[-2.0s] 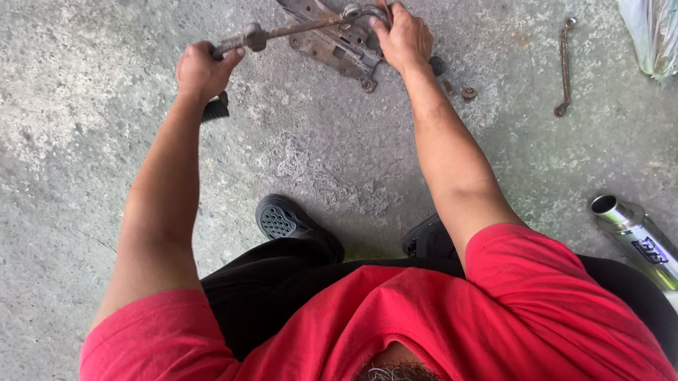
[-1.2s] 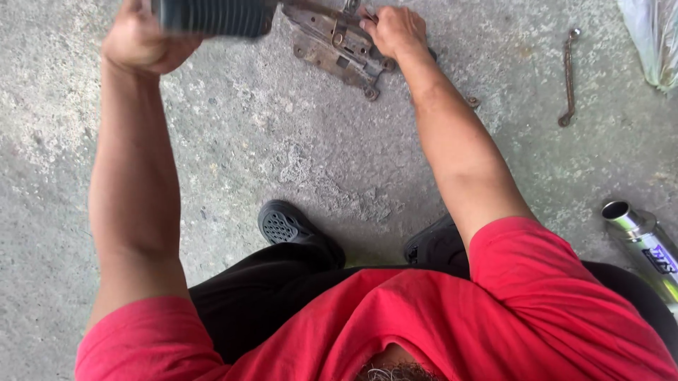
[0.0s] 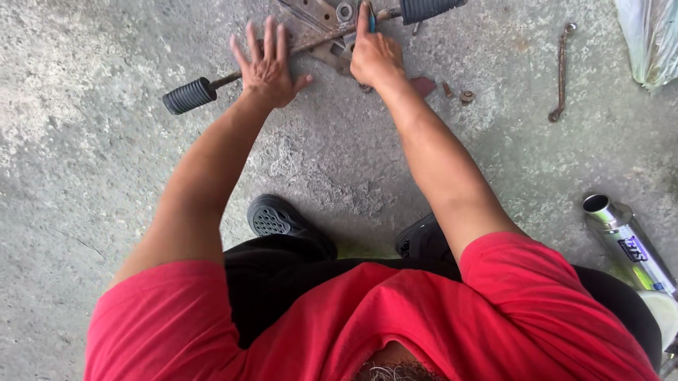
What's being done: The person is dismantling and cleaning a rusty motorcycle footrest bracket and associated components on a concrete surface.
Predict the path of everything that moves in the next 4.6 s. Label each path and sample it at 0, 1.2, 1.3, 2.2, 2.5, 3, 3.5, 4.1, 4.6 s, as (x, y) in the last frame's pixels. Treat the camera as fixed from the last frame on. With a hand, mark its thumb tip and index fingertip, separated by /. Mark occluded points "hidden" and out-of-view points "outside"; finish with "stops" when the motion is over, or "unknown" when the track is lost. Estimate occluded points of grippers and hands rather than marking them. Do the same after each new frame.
folded red and teal sandpaper: (371, 19) (376, 8) (367, 22) (374, 14) (381, 36) (370, 52) (362, 42) (339, 49) (348, 47)
left hand: (313, 79)/(286, 19) (322, 102)/(283, 39) (323, 101)/(283, 38) (318, 100)/(289, 37) (317, 100)/(288, 36) (322, 108)/(289, 35) stops
right hand: (364, 56)/outside (363, 49)/outside (364, 64)/(380, 11) (384, 56)/(390, 6) (387, 61)/(380, 10) (362, 88)/(371, 37) (372, 69)/(363, 52) (342, 49)/(352, 49) (352, 43)/(362, 46)

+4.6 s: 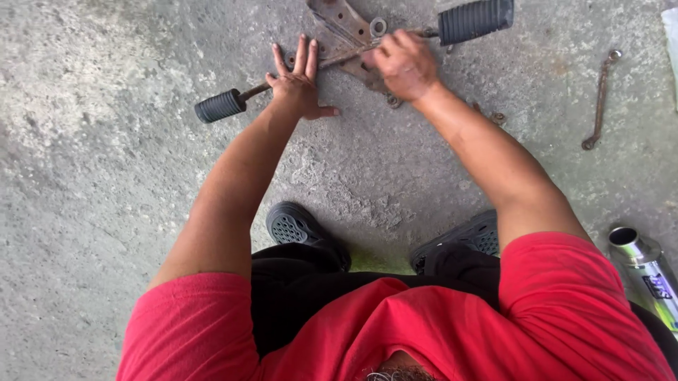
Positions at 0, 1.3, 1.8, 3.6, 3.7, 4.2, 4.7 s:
rusty footrest bar with black rubber pegs: (343, 57) (352, 47) (354, 48) (354, 49) (357, 47) (354, 56) (354, 58)
folded red and teal sandpaper: (370, 56) (390, 34) (410, 25) hidden (435, 2) (413, 3) (413, 2)
left hand: (339, 118)/(314, 41) (317, 92)/(296, 43) (318, 91)/(294, 37) (331, 86)/(319, 77) stops
right hand: (374, 53)/(384, 56) (374, 56)/(395, 27) (404, 35)/(414, 13) (437, 20)/(439, 3) (434, 29)/outside (418, 28)/outside (411, 28)/outside

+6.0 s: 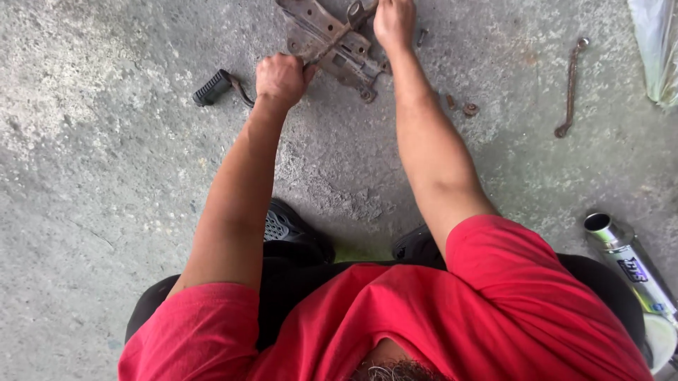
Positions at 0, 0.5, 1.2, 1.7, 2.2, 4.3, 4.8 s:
rusty footrest bar with black rubber pegs: (329, 45) (333, 53) (331, 52) (339, 51) (335, 51) (327, 13) outside
folded red and teal sandpaper: hidden (387, 11) (371, 4) (375, 5) (379, 6) hidden hidden
left hand: (315, 72)/(297, 77) (318, 75)/(297, 80) (318, 77)/(297, 82) (320, 80)/(298, 85) (321, 77)/(299, 82) outside (309, 34)/outside

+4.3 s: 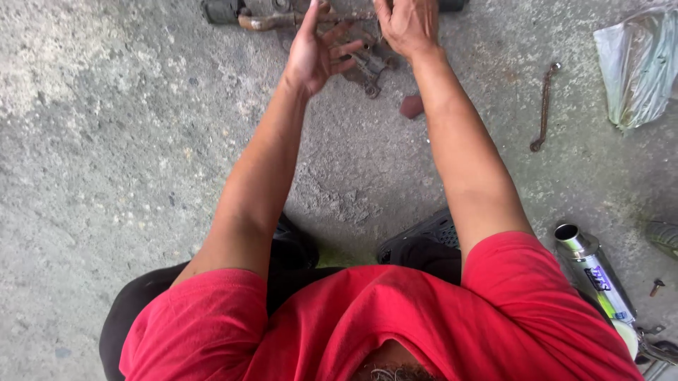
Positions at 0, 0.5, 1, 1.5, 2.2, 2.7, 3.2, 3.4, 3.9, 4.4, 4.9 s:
rusty footrest bar with black rubber pegs: (339, 17) outside (329, 2) (331, 4) outside outside outside outside outside outside outside
left hand: (312, 0)/(328, 1) (319, 36)/outside outside outside outside outside outside outside outside stops

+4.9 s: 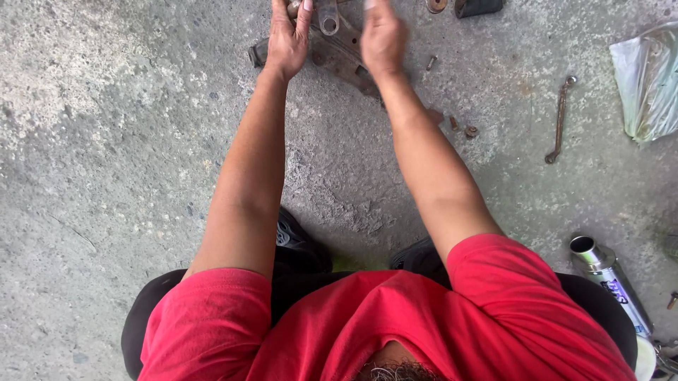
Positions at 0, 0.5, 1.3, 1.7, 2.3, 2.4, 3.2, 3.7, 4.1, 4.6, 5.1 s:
rusty footrest bar with black rubber pegs: (344, 3) (348, 9) (361, 7) (363, 3) (363, 4) (356, 4) (332, 15) (315, 23) (316, 17) (316, 22) (317, 15)
folded red and teal sandpaper: hidden hidden hidden hidden (353, 12) (352, 13) (343, 18) (338, 21) (330, 27) (325, 19) (326, 20)
left hand: (306, 3)/outside (308, 12)/outside (310, 15)/(296, 14) (308, 13)/(295, 13) (310, 11)/(295, 4) (308, 11)/(293, 1) (289, 7)/outside (296, 8)/(297, 2) stops
right hand: (376, 0)/(371, 10) (363, 9)/(363, 3) (373, 10)/(374, 5) (384, 7)/outside (362, 23)/outside (369, 19)/outside (344, 14)/(341, 2) (326, 48)/(332, 13) (324, 46)/(325, 18) (329, 35)/(329, 7) (330, 26)/(335, 4)

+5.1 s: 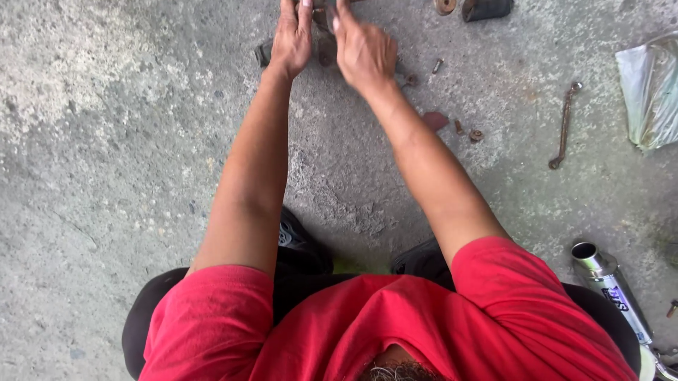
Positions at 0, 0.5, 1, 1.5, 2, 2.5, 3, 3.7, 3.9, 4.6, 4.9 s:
rusty footrest bar with black rubber pegs: (323, 11) outside (376, 1) (366, 0) (379, 14) (352, 26) (386, 41) (381, 44) (370, 45) (349, 38) (346, 42)
folded red and teal sandpaper: (333, 15) (341, 10) (349, 6) hidden hidden hidden (356, 37) hidden hidden hidden hidden
left hand: (306, 1)/outside (310, 3)/(299, 3) (314, 6)/(302, 8) (314, 9)/(301, 7) (320, 21)/(307, 21) (329, 38)/(310, 19) (329, 61)/(299, 33) (328, 61)/(295, 38) (327, 58)/(292, 34) (295, 13)/(287, 32) (318, 42)/(277, 19)
right hand: (336, 21)/outside outside/(384, 5) (367, 10)/(366, 7) (389, 3)/outside (396, 2)/(390, 16) (385, 18)/(386, 25) (365, 50)/(368, 35) (360, 53)/(363, 37) (385, 45)/(389, 25) (418, 46)/(418, 37) (403, 39)/(403, 31)

